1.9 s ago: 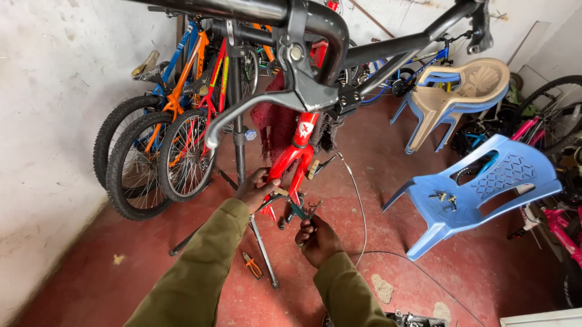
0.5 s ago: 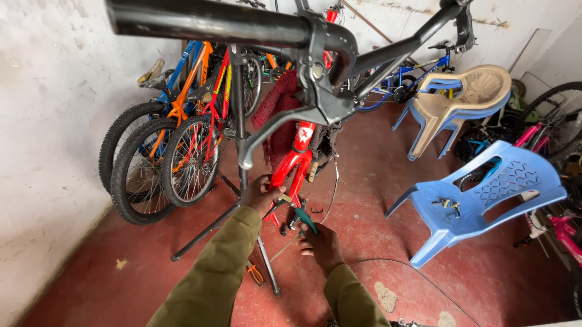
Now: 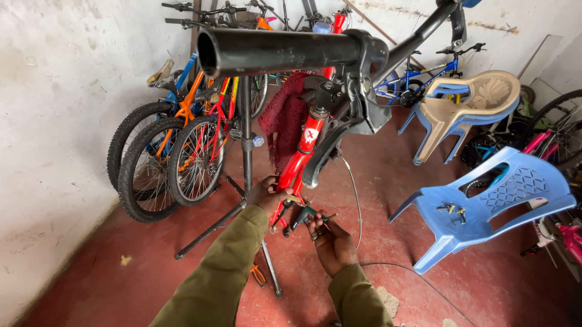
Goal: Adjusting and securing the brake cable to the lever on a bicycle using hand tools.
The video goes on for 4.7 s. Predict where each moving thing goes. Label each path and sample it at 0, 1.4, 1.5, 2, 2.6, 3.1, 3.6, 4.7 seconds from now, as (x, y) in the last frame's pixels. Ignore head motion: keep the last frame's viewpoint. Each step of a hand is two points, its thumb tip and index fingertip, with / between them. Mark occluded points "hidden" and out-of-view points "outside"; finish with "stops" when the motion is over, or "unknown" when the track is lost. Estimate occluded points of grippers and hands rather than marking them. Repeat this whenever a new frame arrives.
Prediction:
green-handled wrench with thin metal rod: (313, 214) (314, 216) (317, 215) (319, 217) (309, 217) (310, 215) (310, 221) (301, 218)
left hand: (292, 191)/(284, 185) (296, 197)/(281, 184) (299, 198)/(280, 187) (300, 199)/(283, 185) (299, 193)/(282, 183) (252, 214)/(258, 220) (307, 218)/(303, 220) (286, 227)/(289, 227)
right hand: (328, 221)/(322, 216) (327, 218)/(325, 219) (329, 216)/(322, 210) (329, 209)/(336, 206) (309, 221)/(312, 220) (319, 216)/(320, 223) (315, 219)/(307, 227) (304, 221)/(301, 229)

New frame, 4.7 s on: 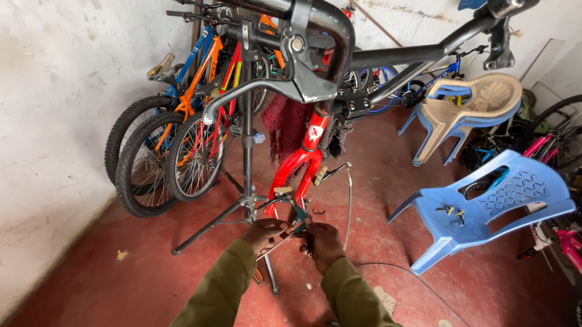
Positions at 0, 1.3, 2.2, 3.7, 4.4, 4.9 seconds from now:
green-handled wrench with thin metal rod: (302, 217) (305, 216) (312, 219) (319, 217) (322, 211) (323, 212)
left hand: (286, 226)/(290, 226) (297, 206)/(290, 215) (298, 226)/(300, 211) (302, 186)/(294, 190) (308, 188)/(295, 186) (309, 190)/(295, 187)
right hand: (306, 221)/(303, 228) (303, 219)/(305, 231) (318, 211)/(315, 228) (313, 222)/(315, 217) (333, 219)/(328, 209) (335, 204)/(339, 208)

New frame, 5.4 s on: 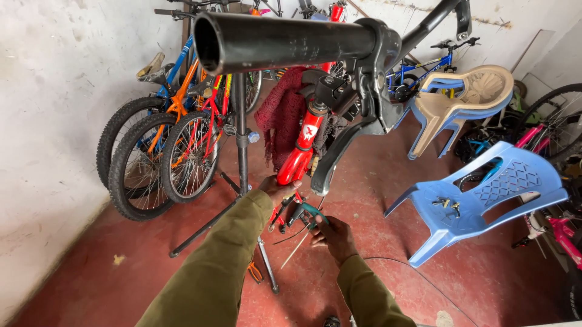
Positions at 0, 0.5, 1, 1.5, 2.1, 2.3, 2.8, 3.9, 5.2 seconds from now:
right hand: (316, 218)/(313, 222) (331, 211)/(323, 202) (332, 199)/(323, 208) (314, 222)/(316, 226) (327, 219)/(326, 207) (328, 206)/(324, 212) (319, 213)/(319, 218) (328, 205)/(329, 202) (326, 201)/(323, 202)

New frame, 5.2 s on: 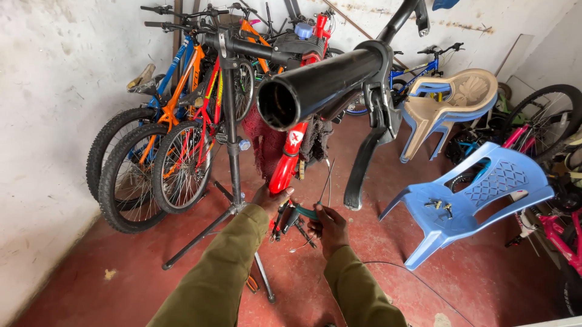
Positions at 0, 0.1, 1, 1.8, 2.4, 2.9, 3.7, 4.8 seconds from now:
right hand: (317, 206)/(314, 207) (316, 206)/(321, 206) (322, 214)/(316, 205) (312, 206)/(316, 211) (305, 218)/(306, 227) (315, 217)/(309, 208) (299, 217)/(310, 212) (300, 217)/(302, 209)

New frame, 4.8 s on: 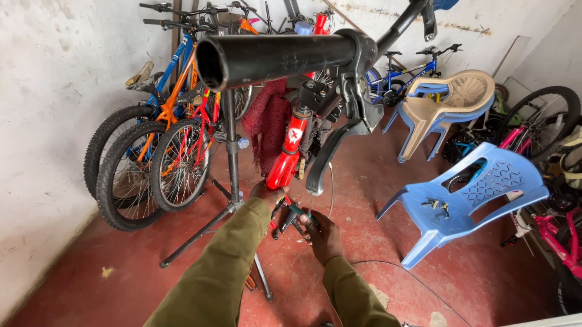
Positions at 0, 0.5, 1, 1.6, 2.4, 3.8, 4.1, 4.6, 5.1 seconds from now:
right hand: (303, 216)/(305, 208) (303, 207)/(314, 210) (305, 210)/(304, 215) (303, 232)/(304, 208) (298, 220)/(310, 215) (313, 214)/(308, 215) (301, 218)/(297, 221) (299, 220)/(305, 237) (312, 213)/(298, 219)

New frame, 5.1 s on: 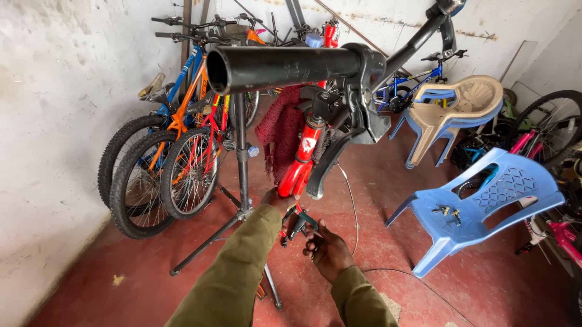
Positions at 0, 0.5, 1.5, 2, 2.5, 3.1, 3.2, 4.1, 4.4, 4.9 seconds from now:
green-handled wrench with thin metal rod: (309, 221) (312, 223) (308, 223) (327, 228) (339, 235) (340, 228) (339, 228) (338, 221) (340, 209) (337, 203)
left hand: (298, 196)/(289, 194) (299, 192)/(288, 198) (301, 203)/(289, 198) (296, 190)/(245, 182) (320, 220)/(323, 212) (312, 216)/(313, 212) (315, 217)/(315, 214) (316, 206)/(321, 202) (320, 201)/(323, 192) (317, 198)/(319, 190)
right hand: (321, 220)/(308, 227) (316, 237)/(312, 221) (311, 216)/(309, 231) (333, 222)/(327, 228) (346, 229)/(341, 233) (337, 227)/(336, 227) (333, 229)/(335, 227) (333, 222)/(335, 225) (334, 210)/(337, 212) (331, 204)/(330, 207)

